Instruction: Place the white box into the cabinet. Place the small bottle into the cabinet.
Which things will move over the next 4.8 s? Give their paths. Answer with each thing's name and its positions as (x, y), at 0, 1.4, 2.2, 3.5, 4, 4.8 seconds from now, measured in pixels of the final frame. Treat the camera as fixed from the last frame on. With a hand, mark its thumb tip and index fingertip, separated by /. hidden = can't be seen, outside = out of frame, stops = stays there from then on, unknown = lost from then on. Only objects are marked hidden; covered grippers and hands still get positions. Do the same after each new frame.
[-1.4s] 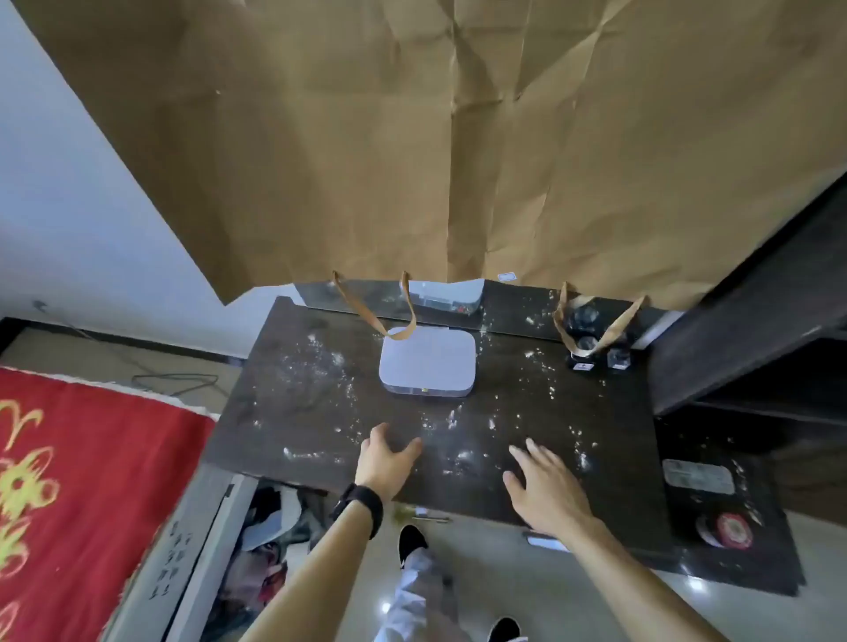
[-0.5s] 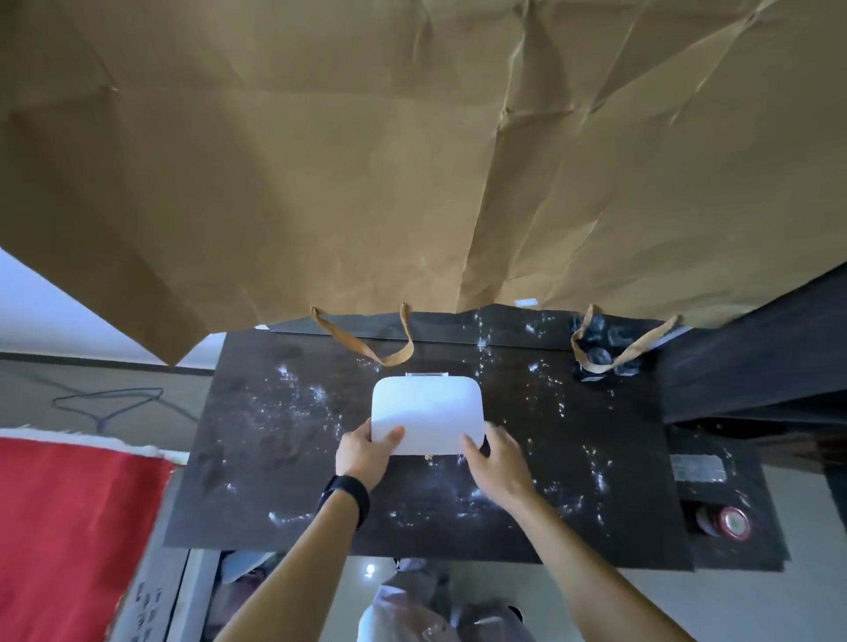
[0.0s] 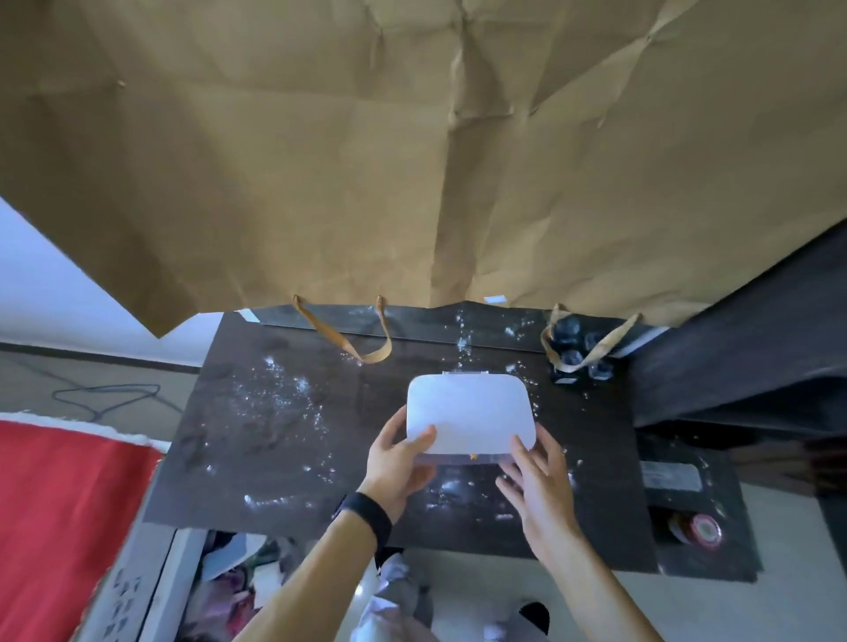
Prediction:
white box with gold clasp: (470, 416) (751, 400) (770, 389) (786, 397) stops
dark round bottle: (568, 367) hidden hidden (572, 371) (565, 381) outside
small square glass bottle: (601, 369) (601, 369) (601, 369) (601, 369) (604, 386) outside
left hand: (435, 430)/(422, 406) outside outside (583, 385)/(566, 361) (575, 394)/(551, 374) outside/(841, 444)
right hand: (510, 438)/(524, 423) (789, 430)/(810, 423) (726, 456)/(761, 404) (607, 406)/(619, 368) (608, 392)/(598, 377) outside

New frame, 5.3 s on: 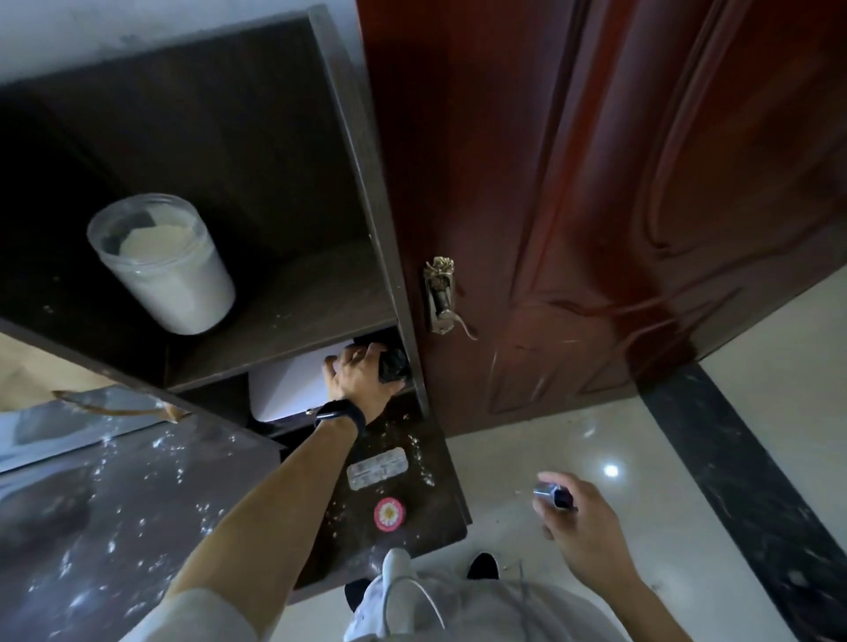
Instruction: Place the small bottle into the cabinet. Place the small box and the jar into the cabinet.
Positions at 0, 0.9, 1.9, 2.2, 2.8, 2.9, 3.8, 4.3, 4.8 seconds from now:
dark round bottle: (392, 365) (367, 349) stops
small square glass bottle: (553, 495) (386, 395) (385, 381) (388, 371) stops
small clear plastic box: (377, 467) (377, 467) (377, 467) (377, 467) (377, 467) (377, 467) (385, 464) (359, 480) (275, 422)
small jar with red lid: (389, 514) (389, 514) (389, 514) (389, 514) (389, 514) (389, 514) (387, 519) (416, 529) (375, 505)
left hand: (400, 376)/(382, 347) (264, 417)/(215, 366) (251, 407)/(204, 351) (252, 407)/(205, 349) (276, 444)/(224, 393) (311, 491)/(276, 435) (362, 484)/(363, 454) (361, 515)/(347, 500) (297, 451)/(277, 451)
right hand: (537, 502)/(536, 481) (379, 411)/(385, 391) (377, 437)/(379, 386) (379, 427)/(386, 378) (391, 449)/(383, 397) (395, 481)/(393, 429) (381, 533)/(391, 493) (396, 544)/(423, 514) (364, 524)/(380, 480)

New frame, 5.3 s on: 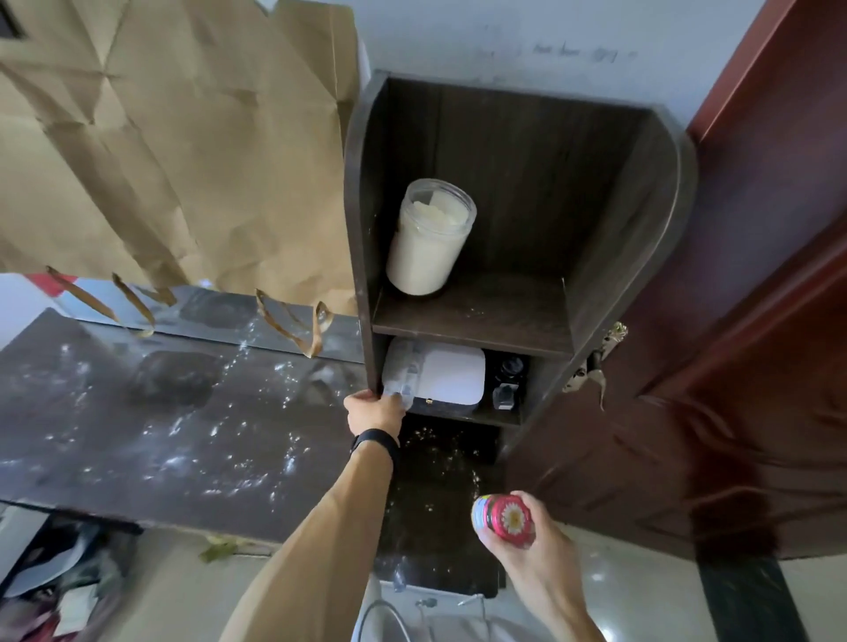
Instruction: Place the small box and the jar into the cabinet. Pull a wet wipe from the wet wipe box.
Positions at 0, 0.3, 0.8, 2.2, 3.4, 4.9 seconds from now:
small jar with red lid: (504, 518) (488, 500) (505, 490) (435, 360) (425, 366) hidden
left hand: (399, 399)/(381, 405) (403, 393)/(407, 411) (401, 383)/(401, 393) (370, 371)/(355, 319) (440, 490)/(450, 443) unknown
right hand: (473, 532)/(505, 500) (462, 513)/(488, 484) (479, 504)/(502, 473) (418, 376)/(448, 350) (577, 574)/(577, 552) unknown

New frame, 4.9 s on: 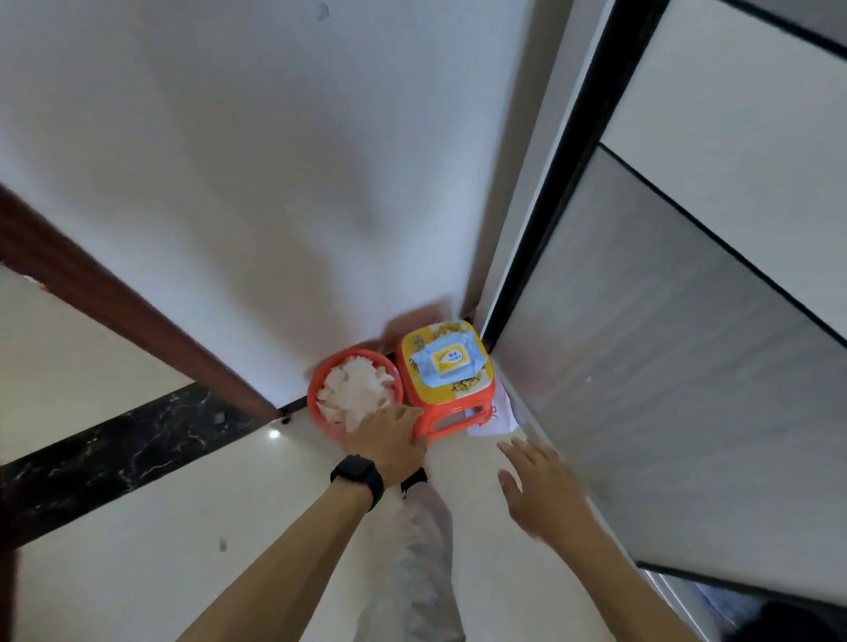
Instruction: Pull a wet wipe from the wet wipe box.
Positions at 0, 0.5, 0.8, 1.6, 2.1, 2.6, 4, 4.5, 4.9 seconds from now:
white wet wipe: hidden hidden hidden hidden hidden hidden (444, 362) (476, 339) (498, 340)
left hand: (423, 433)/(423, 419) (436, 360)/(431, 342) (444, 366)/(444, 345) (449, 342)/(445, 339) (441, 366)/(435, 349) (438, 365)/(435, 350) (439, 368)/(435, 352) (439, 368)/(436, 352) (446, 366)/(435, 364)
right hand: (503, 468)/(501, 438) (465, 384)/(467, 368) (465, 388)/(464, 366) (461, 380)/(461, 365) (455, 354)/(459, 350) (445, 361)/(447, 364) (449, 360)/(450, 356) (494, 329)/(495, 333) (516, 333)/(516, 335)

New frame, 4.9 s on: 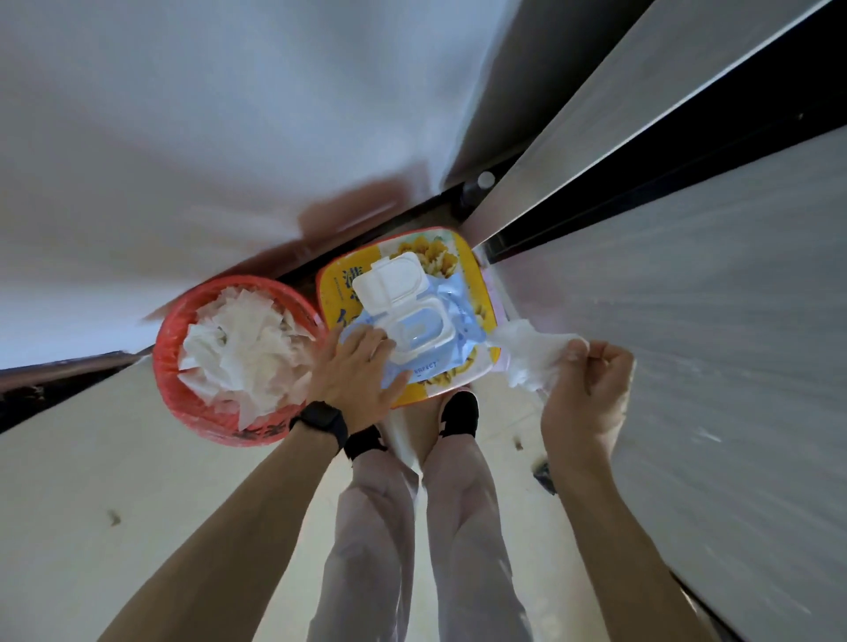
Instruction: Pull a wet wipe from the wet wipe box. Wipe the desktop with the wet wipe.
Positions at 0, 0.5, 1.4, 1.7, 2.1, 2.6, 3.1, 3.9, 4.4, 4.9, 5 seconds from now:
white wet wipe: (532, 353) (524, 383) (530, 399) outside hidden hidden hidden hidden hidden outside outside
left hand: (406, 368)/(386, 346) (436, 318)/(434, 298) (503, 399)/(494, 337) outside unknown
right hand: (581, 346)/(582, 351) (567, 382)/(572, 388) (580, 391)/(595, 404) unknown

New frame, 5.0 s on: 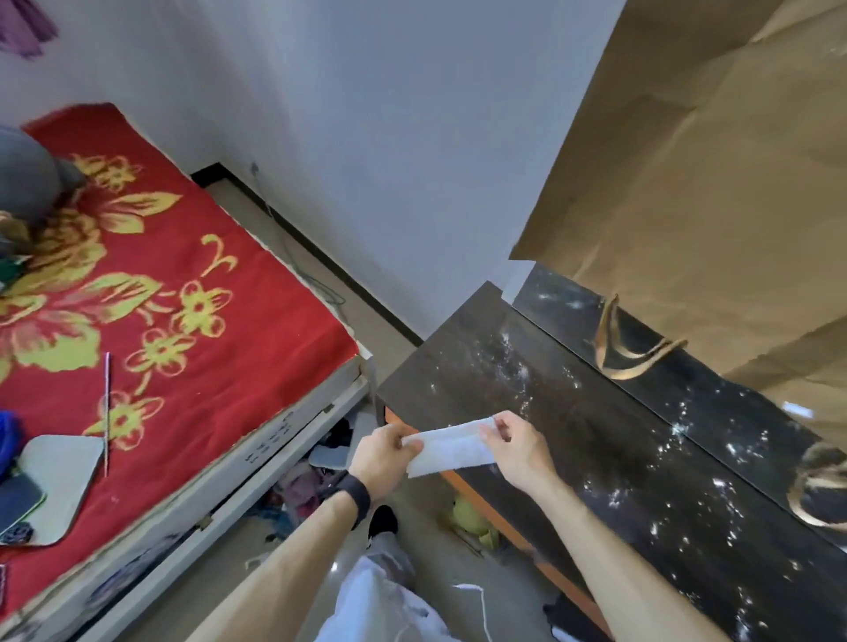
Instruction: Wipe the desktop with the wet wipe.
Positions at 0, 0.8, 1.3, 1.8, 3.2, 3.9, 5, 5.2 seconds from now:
white wet wipe: (450, 446) (425, 372) (427, 345) (452, 329) (506, 339) (514, 313) (553, 402) (582, 417)
left hand: (417, 438)/(417, 446) (373, 416)/(378, 377) (378, 421)/(378, 381) (384, 412)/(381, 377) (431, 375)/(432, 343) (433, 382)/(432, 345) stops
right hand: (483, 428)/(490, 436) (402, 395)/(421, 368) (408, 367)/(421, 341) (430, 346)/(446, 324) (478, 347)/(500, 332) (488, 321)/(508, 310) (518, 409)/(544, 397) (542, 408)/(575, 412)

